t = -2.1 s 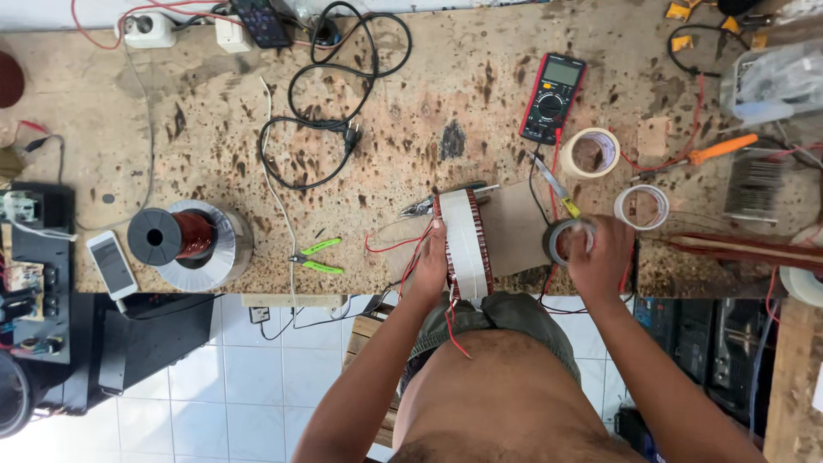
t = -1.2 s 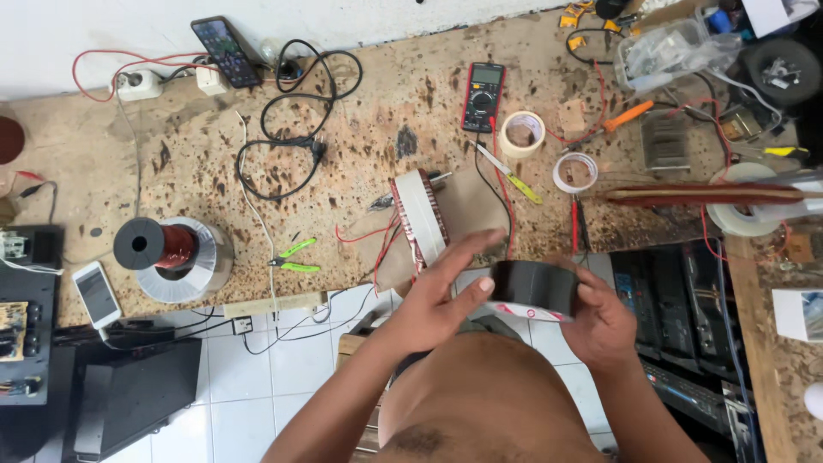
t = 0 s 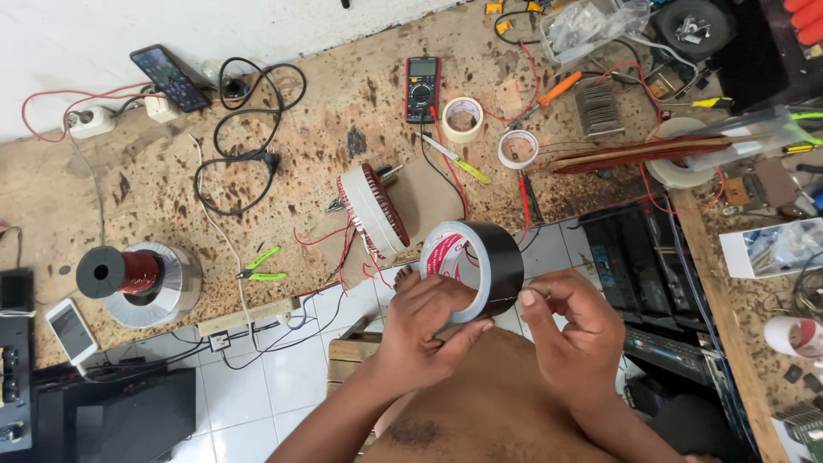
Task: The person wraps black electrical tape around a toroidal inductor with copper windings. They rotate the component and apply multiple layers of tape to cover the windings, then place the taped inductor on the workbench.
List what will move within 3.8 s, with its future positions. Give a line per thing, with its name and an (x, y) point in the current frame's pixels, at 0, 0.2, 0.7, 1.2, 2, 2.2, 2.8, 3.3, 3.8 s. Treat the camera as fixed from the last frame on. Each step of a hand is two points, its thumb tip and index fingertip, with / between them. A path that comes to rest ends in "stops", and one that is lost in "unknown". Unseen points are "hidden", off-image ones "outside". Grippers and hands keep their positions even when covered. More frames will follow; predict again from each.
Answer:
roll of black tape: (472, 270) (474, 269) (466, 274) (474, 347) (476, 331) (478, 318) (476, 306) stops
left hand: (488, 319)/(470, 310) (489, 316)/(469, 307) (486, 323)/(477, 300) (460, 298)/(437, 332) (457, 280)/(438, 321) (452, 278)/(433, 319) (450, 278)/(438, 321) (446, 281)/(434, 324) (439, 289)/(465, 290)
right hand: (530, 290)/(525, 300) (538, 283)/(531, 297) (511, 302)/(508, 284) (511, 306)/(503, 323) (500, 327)/(505, 313) (509, 318)/(508, 312) (517, 310)/(512, 308) (519, 312)/(516, 309) (507, 332)/(512, 316)

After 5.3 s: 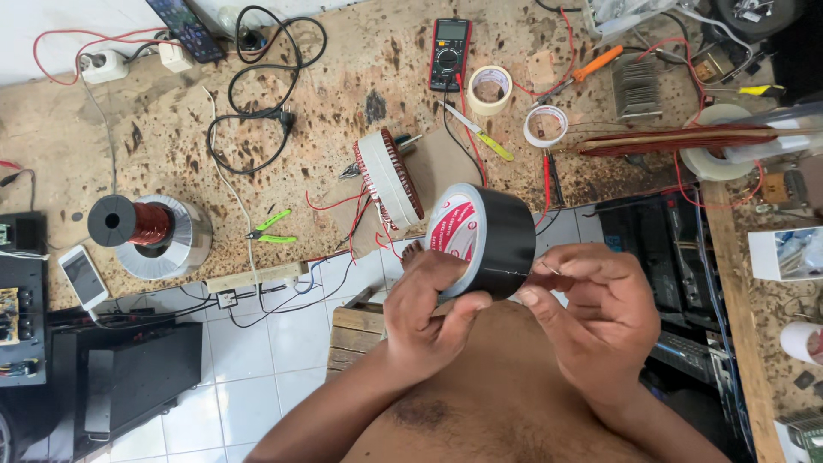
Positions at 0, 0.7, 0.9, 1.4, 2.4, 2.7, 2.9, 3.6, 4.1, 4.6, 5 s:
roll of black tape: (481, 243) (474, 256) (466, 249) (468, 252) (500, 288) (512, 303) (523, 300) (537, 318) (466, 272) (393, 233) (387, 229)
left hand: (483, 301)/(464, 272) (497, 321)/(466, 290) (494, 313)/(459, 288) (508, 310)/(475, 285) (503, 288)/(496, 290) (478, 284)/(477, 289) (481, 298)/(485, 305) (465, 287)/(465, 301) (359, 161)/(359, 173) (360, 120)/(360, 130) (368, 120)/(366, 130)
right hand: (527, 295)/(572, 274) (536, 312)/(566, 310) (584, 305)/(585, 329) (528, 293)/(569, 291) (543, 302)/(577, 262) (518, 329)/(534, 313) (514, 318)/(529, 297) (530, 337)/(521, 287) (452, 271)/(461, 237) (393, 220)/(402, 205) (389, 215)/(401, 203)

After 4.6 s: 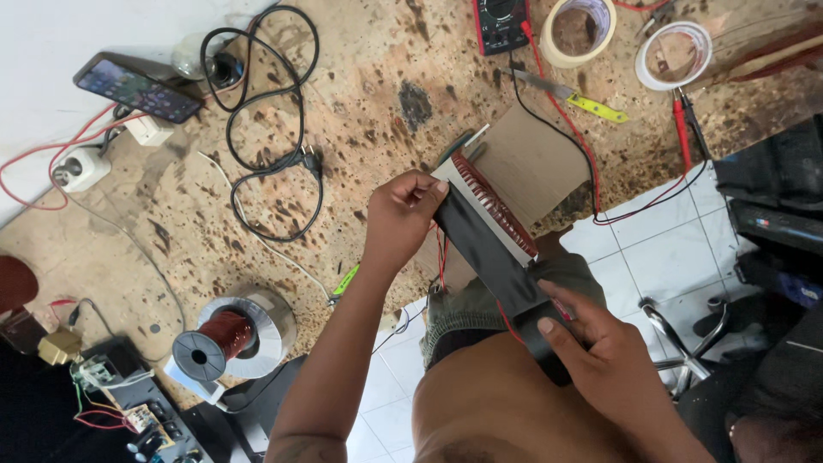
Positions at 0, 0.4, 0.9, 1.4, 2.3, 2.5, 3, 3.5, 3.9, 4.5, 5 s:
roll of black tape: (550, 340) (538, 332) (542, 326) (541, 322) (545, 320) (545, 320) (544, 319) (546, 311) (549, 303) (547, 302) (553, 294)
left hand: (443, 184)/(446, 194) (449, 174)/(449, 185) (455, 172)/(453, 185) (455, 170)/(455, 180) (454, 172)/(455, 180) (454, 171)/(456, 179) (456, 170)/(458, 176) (443, 162)/(433, 147) (466, 233)/(450, 191) (460, 189)/(474, 200) (457, 187)/(471, 194)
right hand: (547, 324)/(539, 284) (536, 316)/(534, 278) (544, 308)/(538, 273) (543, 307)/(538, 269) (546, 310)/(543, 272) (545, 311)/(543, 272) (544, 311)/(547, 273) (544, 308)/(548, 271) (549, 301)/(556, 277) (548, 295)/(552, 270) (550, 292)/(554, 268)

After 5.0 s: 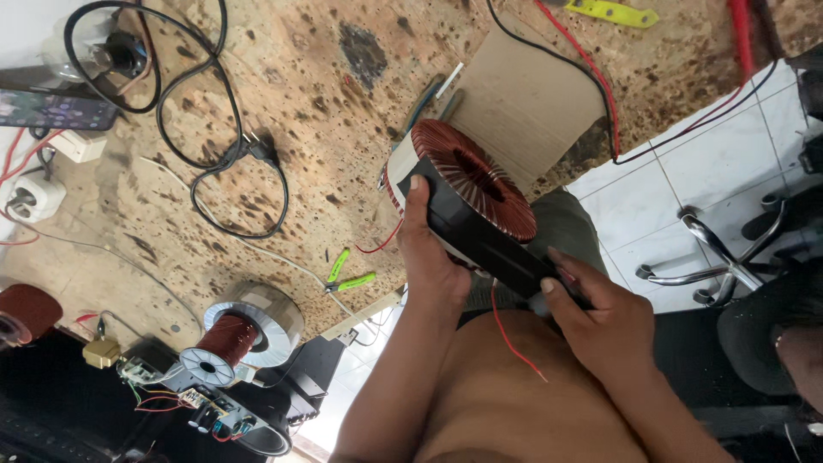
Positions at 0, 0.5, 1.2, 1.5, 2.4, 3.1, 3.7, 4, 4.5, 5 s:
toroidal inductor with copper windings: (460, 193) (464, 193) (467, 191) (467, 190) (474, 206) (462, 198) (469, 192) (458, 195) (458, 198) (472, 211)
roll of black tape: (556, 286) (558, 259) (553, 238) (550, 234) (541, 230) (538, 235) (548, 227) (535, 219) (538, 273) (566, 299)
left hand: (420, 180)/(442, 180) (420, 164)/(446, 181) (414, 175)/(442, 172) (414, 170)/(444, 163) (507, 189)/(472, 202) (516, 193)/(485, 209) (402, 240)/(398, 221) (456, 254)/(448, 243) (415, 218)/(432, 203) (402, 206)/(451, 193)
right hand: (551, 285)/(557, 252) (548, 261)/(550, 239) (541, 235)/(544, 218) (537, 229)/(538, 213) (522, 230)/(535, 218) (518, 235)/(525, 210) (550, 231)/(538, 210) (542, 205)/(520, 169) (571, 180)/(482, 194) (595, 224)/(561, 216)

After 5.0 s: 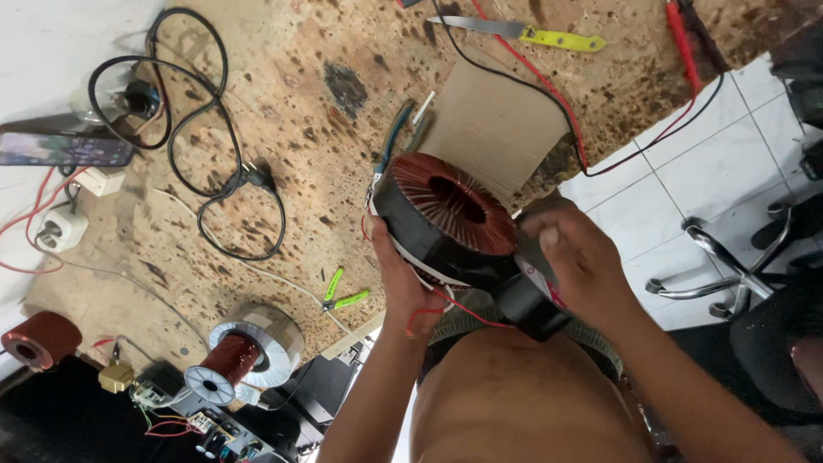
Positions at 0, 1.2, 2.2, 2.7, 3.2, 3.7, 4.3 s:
toroidal inductor with copper windings: (444, 221) (432, 201) (432, 200) (433, 194) (433, 192) (432, 190) (419, 204)
roll of black tape: (534, 301) (532, 282) (544, 253) (535, 239) (523, 225) (517, 224) (506, 261)
left hand: (377, 219)/(425, 206) (359, 186)/(400, 171) (366, 179)/(399, 169) (368, 173)/(405, 163) (361, 177)/(395, 163) (361, 173)/(399, 158) (382, 233)/(410, 210)
right hand: (553, 227)/(527, 223) (524, 307)/(562, 311) (547, 250)/(561, 274) (537, 233)/(556, 261) (516, 218)/(537, 242) (508, 212)/(531, 242) (474, 199)/(445, 185)

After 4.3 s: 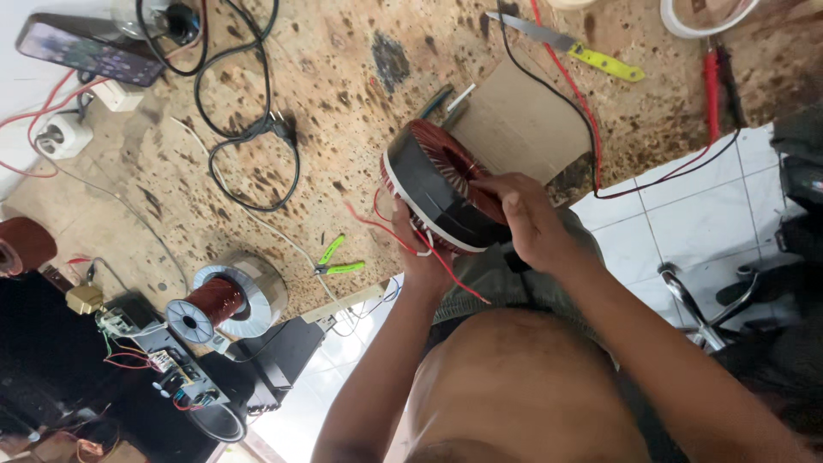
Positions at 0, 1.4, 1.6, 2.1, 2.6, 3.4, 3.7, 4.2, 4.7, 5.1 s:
toroidal inductor with copper windings: (444, 186) (462, 190) (474, 196) (476, 196) (465, 185) (472, 179) (472, 178) (471, 181) (470, 176) (471, 171)
roll of black tape: (517, 255) (508, 276) (506, 279) (549, 298) (554, 329) (543, 260) (544, 280) (545, 299) (537, 265) (546, 276)
left hand: (399, 207)/(429, 192) (410, 160)/(444, 161) (431, 155)/(453, 167) (425, 153)/(452, 170) (411, 164)/(435, 157) (422, 146)/(446, 150) (423, 142)/(449, 147) (420, 145)/(445, 153) (420, 135)/(446, 141) (421, 128)/(445, 136)
right hand: (503, 190)/(473, 173) (509, 314)/(531, 296) (502, 313)/(523, 306) (528, 311)/(554, 333) (536, 345)/(575, 368) (534, 259)/(546, 286) (542, 278)/(552, 303) (539, 302)/(555, 328) (534, 262)/(541, 290) (539, 283)/(554, 305)

